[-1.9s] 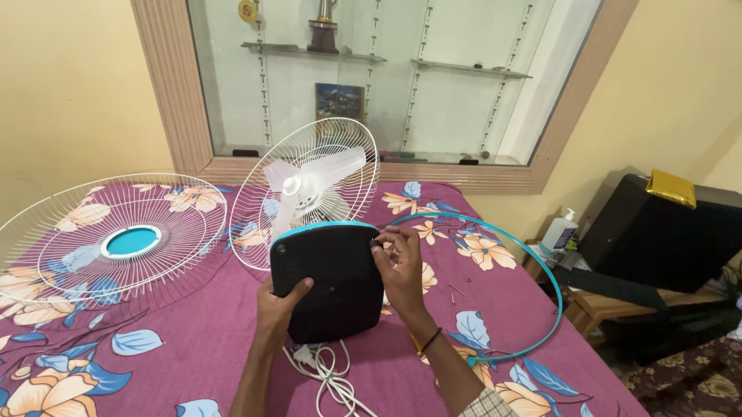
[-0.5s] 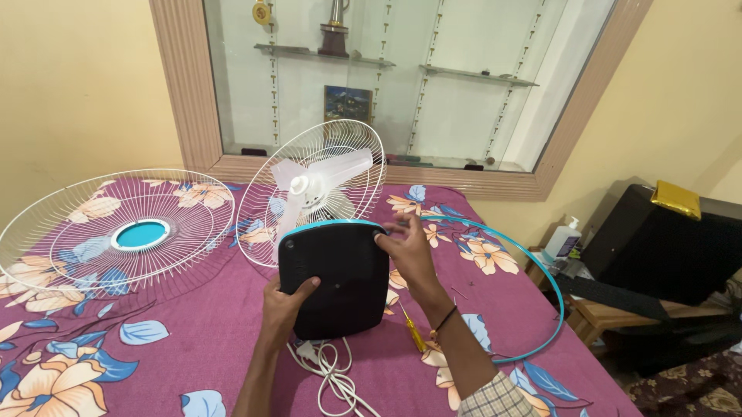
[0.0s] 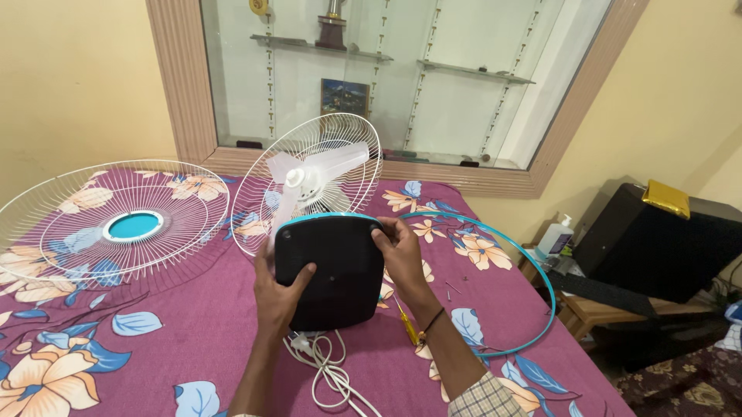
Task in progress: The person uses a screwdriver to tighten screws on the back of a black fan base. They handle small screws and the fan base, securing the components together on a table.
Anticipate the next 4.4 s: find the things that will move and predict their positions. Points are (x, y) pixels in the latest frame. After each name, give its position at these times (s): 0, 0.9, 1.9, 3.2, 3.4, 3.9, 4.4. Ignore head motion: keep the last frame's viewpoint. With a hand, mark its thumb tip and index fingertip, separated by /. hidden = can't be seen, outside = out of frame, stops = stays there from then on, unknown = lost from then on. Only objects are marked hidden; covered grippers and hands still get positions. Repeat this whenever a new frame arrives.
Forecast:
yellow-handled screwdriver: (407, 322) (407, 322) (413, 322) (387, 261) (383, 258) (381, 254) (378, 251)
left hand: (313, 266)/(271, 240) (352, 239)/(327, 211) (347, 239)/(319, 215) (355, 227)/(320, 217) stops
right hand: (374, 230)/(374, 221) (397, 265)/(394, 260) (410, 333)/(410, 319) (395, 271)/(395, 248) (391, 276)/(389, 257) (382, 270)/(384, 252) (382, 269)/(382, 250)

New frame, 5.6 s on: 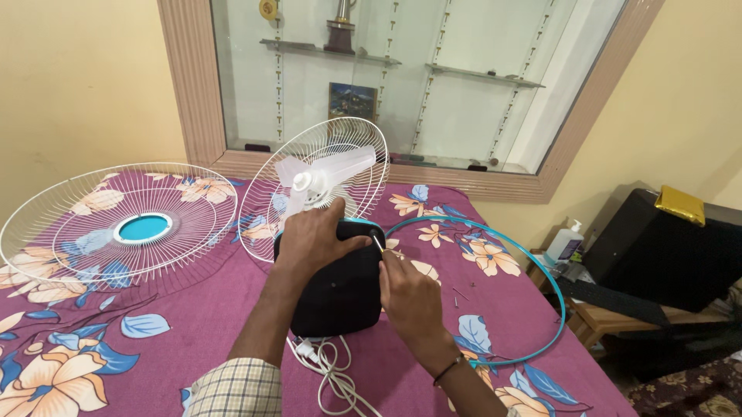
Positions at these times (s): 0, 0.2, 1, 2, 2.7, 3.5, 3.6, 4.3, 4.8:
yellow-handled screwdriver: (384, 255) (388, 257) (394, 265) (387, 255) (386, 255) (410, 253) (415, 256) (390, 260) (386, 251)
right hand: (380, 266)/(385, 254) (385, 260)/(386, 250) (396, 272)/(391, 257) (391, 275)/(387, 253) (389, 260)/(384, 254) (414, 260)/(408, 243) (412, 261)/(416, 242) (391, 272)/(392, 258) (389, 266)/(392, 252)

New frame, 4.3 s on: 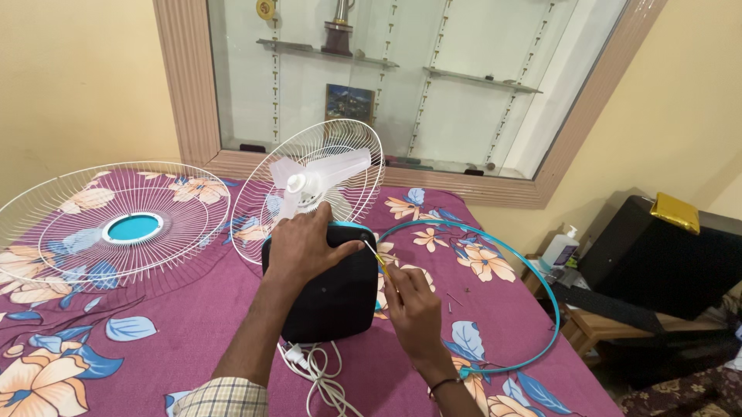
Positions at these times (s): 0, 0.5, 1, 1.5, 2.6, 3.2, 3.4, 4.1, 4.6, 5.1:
yellow-handled screwdriver: (384, 268) (380, 259) (382, 261) (381, 272) (379, 256) (381, 254) (380, 258) (381, 262) (382, 271) (403, 258)
right hand: (385, 280)/(386, 265) (383, 274)/(386, 260) (381, 265)/(386, 266) (394, 271)/(380, 277) (386, 280)/(384, 259) (387, 273)/(386, 254) (383, 269)/(385, 253) (384, 266)/(382, 270) (388, 272)/(385, 273) (406, 265)/(402, 255)

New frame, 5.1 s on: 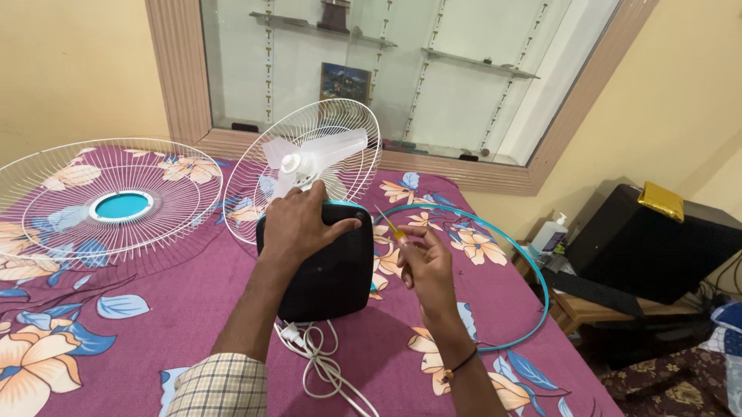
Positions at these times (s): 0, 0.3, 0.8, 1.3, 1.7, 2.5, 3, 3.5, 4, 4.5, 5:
yellow-handled screwdriver: (399, 235) (391, 242) (386, 251) (384, 246) (380, 240) (379, 239) (381, 243) (408, 234) (382, 244) stops
right hand: (401, 242)/(398, 232) (389, 248)/(389, 229) (385, 256)/(389, 246) (383, 256)/(388, 244) (383, 253)/(386, 240) (382, 239)/(382, 247) (392, 245)/(388, 255) (405, 238)/(406, 229) (383, 252)/(385, 242) (386, 252)/(390, 240) (378, 252)/(383, 240)

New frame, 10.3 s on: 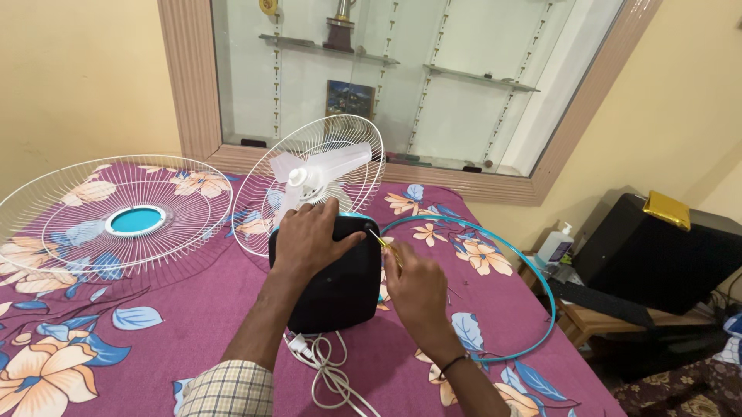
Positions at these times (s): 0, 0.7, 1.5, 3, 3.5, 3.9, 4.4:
right hand: (386, 252)/(389, 247) (397, 261)/(387, 269) (390, 265)/(387, 244) (386, 264)/(386, 241) (384, 252)/(383, 242) (383, 256)/(367, 257) (392, 259)/(373, 258)

